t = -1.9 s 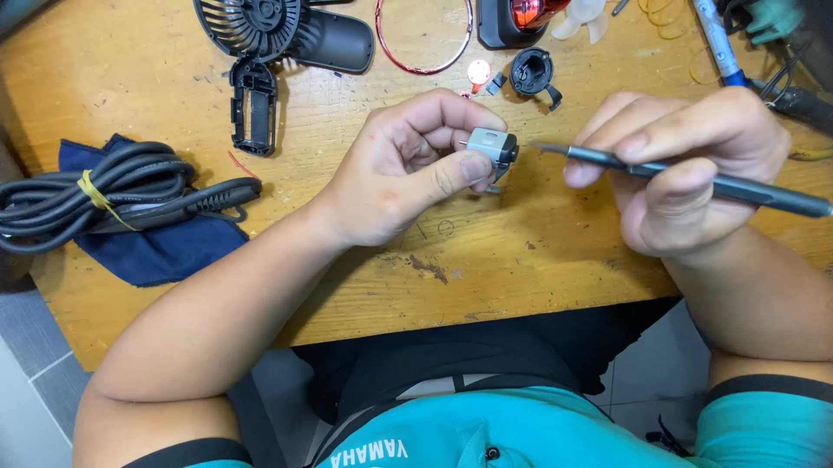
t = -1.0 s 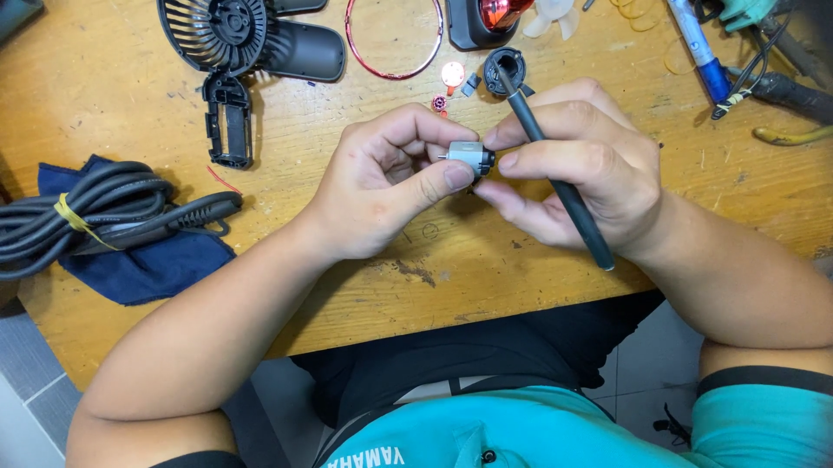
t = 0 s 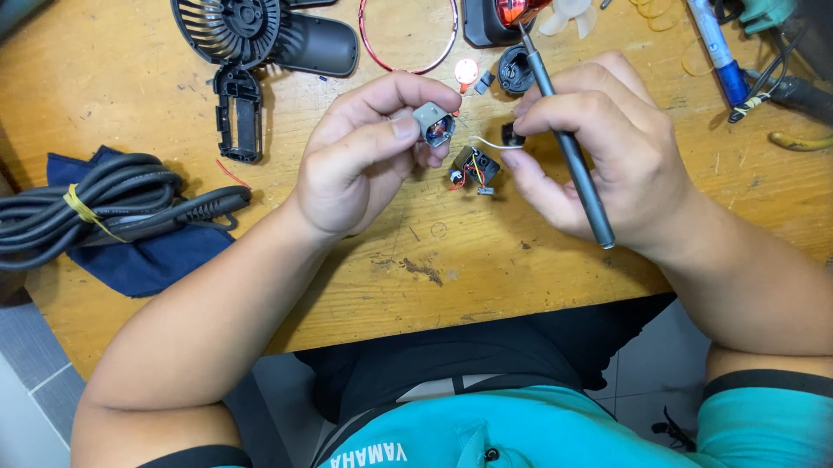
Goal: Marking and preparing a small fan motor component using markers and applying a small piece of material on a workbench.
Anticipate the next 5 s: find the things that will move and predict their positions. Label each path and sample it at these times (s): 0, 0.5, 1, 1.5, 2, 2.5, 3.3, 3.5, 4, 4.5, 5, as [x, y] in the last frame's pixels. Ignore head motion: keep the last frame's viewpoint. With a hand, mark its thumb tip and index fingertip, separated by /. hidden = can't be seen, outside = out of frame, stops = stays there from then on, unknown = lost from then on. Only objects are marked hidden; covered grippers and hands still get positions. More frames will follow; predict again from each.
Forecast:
grey metal motor casing: [433, 124] [473, 147] [482, 152] [480, 148] [481, 150] [486, 157] [485, 152] [487, 156] [489, 154] [486, 155] [481, 149]
grey precision screwdriver: [570, 143] [573, 169] [577, 170] [586, 162] [579, 166] [573, 168] [578, 165] [572, 165] [579, 168] [571, 165] [588, 163]
black motor end cap with white wire: [512, 135] [494, 104] stops
small motor rotor with shaft: [440, 129] [497, 148] [507, 154] [506, 151] [507, 151] [508, 155] [507, 152] [510, 156] [515, 155] [512, 154] [508, 149]
left hand: [411, 129]/[450, 98] [467, 168]/[478, 119] [474, 175]/[486, 126] [471, 172]/[483, 123] [474, 174]/[483, 125] [481, 178]/[492, 134] [476, 173]/[487, 125] [477, 177]/[491, 131] [478, 176]/[488, 129] [478, 176]/[489, 128] [473, 169]/[483, 122]
right hand: [503, 146]/[525, 127] [499, 162]/[536, 156] [511, 155]/[545, 167] [503, 169]/[552, 155] [507, 153]/[544, 158] [504, 156]/[536, 156] [511, 155]/[539, 154] [506, 161]/[534, 154] [514, 156]/[540, 158] [505, 157]/[534, 153] [525, 148]/[557, 159]

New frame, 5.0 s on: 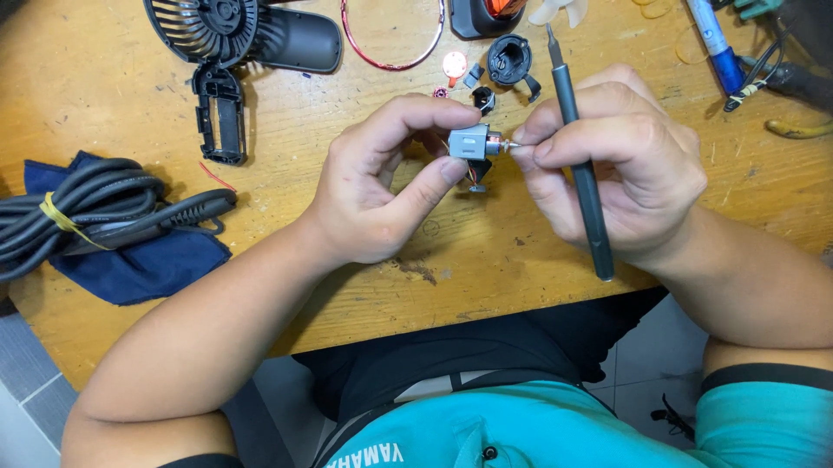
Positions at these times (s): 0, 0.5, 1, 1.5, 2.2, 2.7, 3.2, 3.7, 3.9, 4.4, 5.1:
grey metal motor casing: [469, 143] [473, 146] [440, 125] [418, 131] [425, 139] [449, 154] [465, 150] [467, 155] [470, 160] [477, 169] [470, 157]
grey precision screwdriver: [579, 156] [569, 159] [620, 128] [608, 127] [599, 147] [598, 248] [617, 240] [595, 240] [605, 242] [617, 222] [665, 180]
small motor rotor with shaft: [496, 143] [499, 146] [519, 132] [527, 124] [582, 97] stops
left hand: [461, 164]/[469, 115] [465, 171]/[473, 120] [418, 131]/[453, 98] [393, 126]/[444, 109] [402, 135]/[451, 114] [424, 158]/[466, 133] [450, 173]/[467, 129] [451, 169]/[475, 132] [453, 172]/[479, 135] [460, 174]/[489, 147] [448, 164]/[479, 136]
right hand: [514, 142]/[547, 152] [509, 143]/[534, 157] [546, 127]/[584, 106] [545, 110]/[570, 109] [544, 121]/[546, 111] [527, 252]/[533, 204] [535, 223]/[549, 192] [516, 217]/[526, 194] [520, 215]/[525, 193] [510, 209]/[516, 181] [556, 172]/[548, 160]

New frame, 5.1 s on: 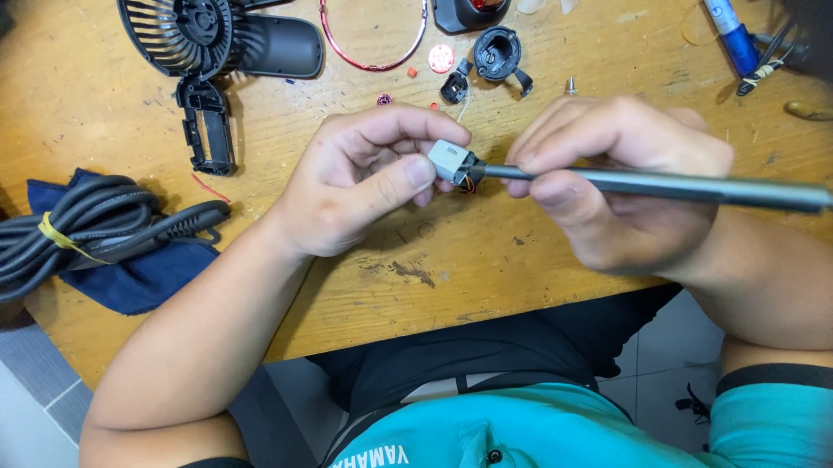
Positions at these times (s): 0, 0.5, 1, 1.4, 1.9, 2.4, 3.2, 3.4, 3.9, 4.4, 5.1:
grey metal motor casing: [452, 161] [446, 162] [453, 169] [459, 172] [463, 202] [452, 184] [453, 192] [455, 194] [459, 198] [458, 198] [452, 192]
grey precision screwdriver: [651, 185] [624, 226] [592, 248] [600, 259] [644, 287] [646, 278] [642, 274] [626, 273] [613, 275] [603, 274] [624, 281]
left hand: [428, 171]/[462, 139] [424, 179]/[450, 139] [448, 207]/[452, 145] [446, 198]/[473, 136] [464, 229]/[484, 175] [441, 198]/[481, 163] [440, 206]/[483, 168] [446, 213]/[481, 167] [455, 219]/[481, 169] [452, 215]/[484, 169] [430, 203]/[486, 177]
right hand: [533, 179]/[529, 164] [524, 217]/[527, 178] [499, 227]/[516, 189] [512, 239]/[514, 206] [563, 298]/[550, 238] [588, 301]/[569, 234] [574, 293]/[557, 227] [564, 291]/[547, 229] [540, 284]/[522, 222] [532, 278]/[518, 224] [555, 290]/[538, 232]

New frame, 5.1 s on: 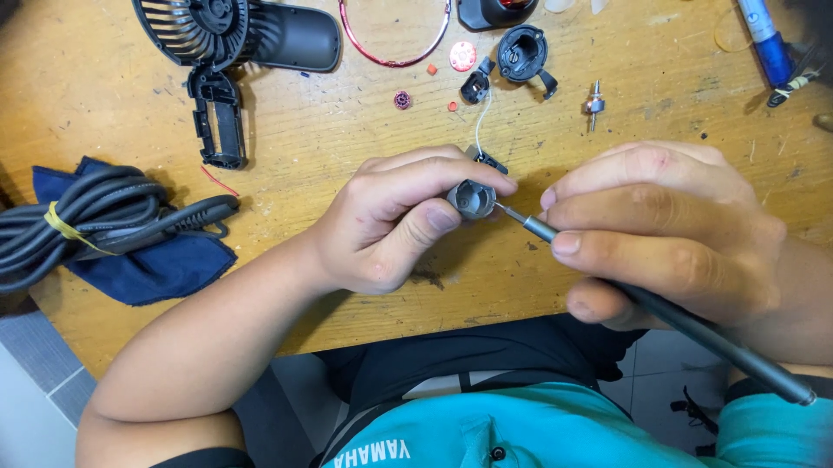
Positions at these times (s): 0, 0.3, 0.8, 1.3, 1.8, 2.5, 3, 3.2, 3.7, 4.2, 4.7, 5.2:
grey metal motor casing: [472, 199] [477, 206] [484, 209] [485, 207] [483, 205] [483, 205] [474, 188] [460, 140] [445, 124] [453, 160] [451, 161] [450, 169]
grey precision screwdriver: [655, 303] [666, 307] [674, 303] [672, 307] [642, 302] [687, 243] [739, 181] [753, 205] [687, 222] [628, 247] [618, 240] [638, 264]
left hand: [451, 211]/[507, 183] [461, 222]/[508, 180] [479, 229]/[504, 177] [480, 227]/[501, 175] [486, 230]/[501, 178] [484, 223]/[500, 192] [475, 211]/[487, 175] [468, 168]/[466, 130] [464, 155]/[448, 112] [471, 189]/[444, 146] [471, 188]/[477, 136] [449, 179]/[474, 131]
right hand: [580, 308]/[563, 245] [596, 317]/[576, 250] [607, 314]/[588, 248] [597, 316]/[575, 254] [567, 299]/[554, 247] [558, 225]/[551, 214] [632, 175]/[595, 160] [654, 176]/[623, 152] [596, 201]/[582, 167] [542, 247]/[529, 202] [540, 236]/[527, 196] [542, 258]/[535, 211]

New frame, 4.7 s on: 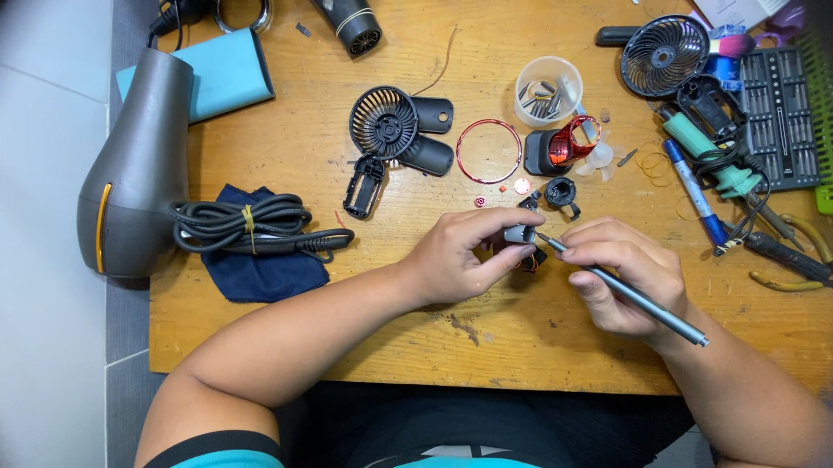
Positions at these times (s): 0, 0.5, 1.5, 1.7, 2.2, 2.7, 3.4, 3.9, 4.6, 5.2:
grey metal motor casing: [519, 234] [520, 237] [518, 247] [521, 247] [522, 248] [528, 258] [530, 261] [530, 256] [531, 259] [529, 265]
grey precision screwdriver: [621, 287] [632, 292] [655, 312] [656, 313] [646, 309] [629, 311] [616, 317] [601, 319] [600, 329] [623, 323]
left hand: [528, 253]/[539, 222] [517, 244]/[540, 217] [508, 250]/[536, 230] [516, 252]/[537, 226] [524, 261]/[540, 231] [521, 267]/[541, 240] [525, 269]/[544, 242] [527, 267]/[541, 237] [529, 269]/[542, 240] [539, 282]/[540, 247]
right hand: [574, 279]/[567, 257] [579, 281]/[574, 261] [595, 304]/[591, 277] [606, 306]/[589, 275] [597, 304]/[606, 280] [574, 305]/[582, 280] [558, 299]/[575, 283] [552, 300]/[569, 280] [551, 306]/[571, 292] [563, 307]/[586, 282]

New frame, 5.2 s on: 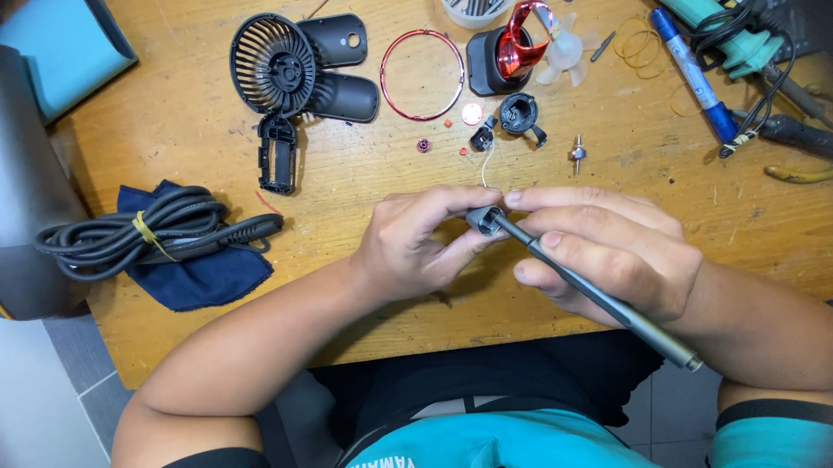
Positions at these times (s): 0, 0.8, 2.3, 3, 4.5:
grey metal motor casing: [484, 220] [475, 223] [478, 223] [476, 215] [426, 138]
grey precision screwdriver: [595, 290] [575, 307] [619, 292] [648, 272] [618, 128]
left hand: [500, 237]/[493, 196] [494, 236]/[473, 204] [496, 238]/[476, 208] [496, 246]/[483, 203] [411, 140]/[437, 119]
right hand: [522, 276]/[544, 244] [491, 289]/[536, 260] [528, 275]/[563, 246] [573, 263]/[592, 229] [656, 111]/[621, 84]

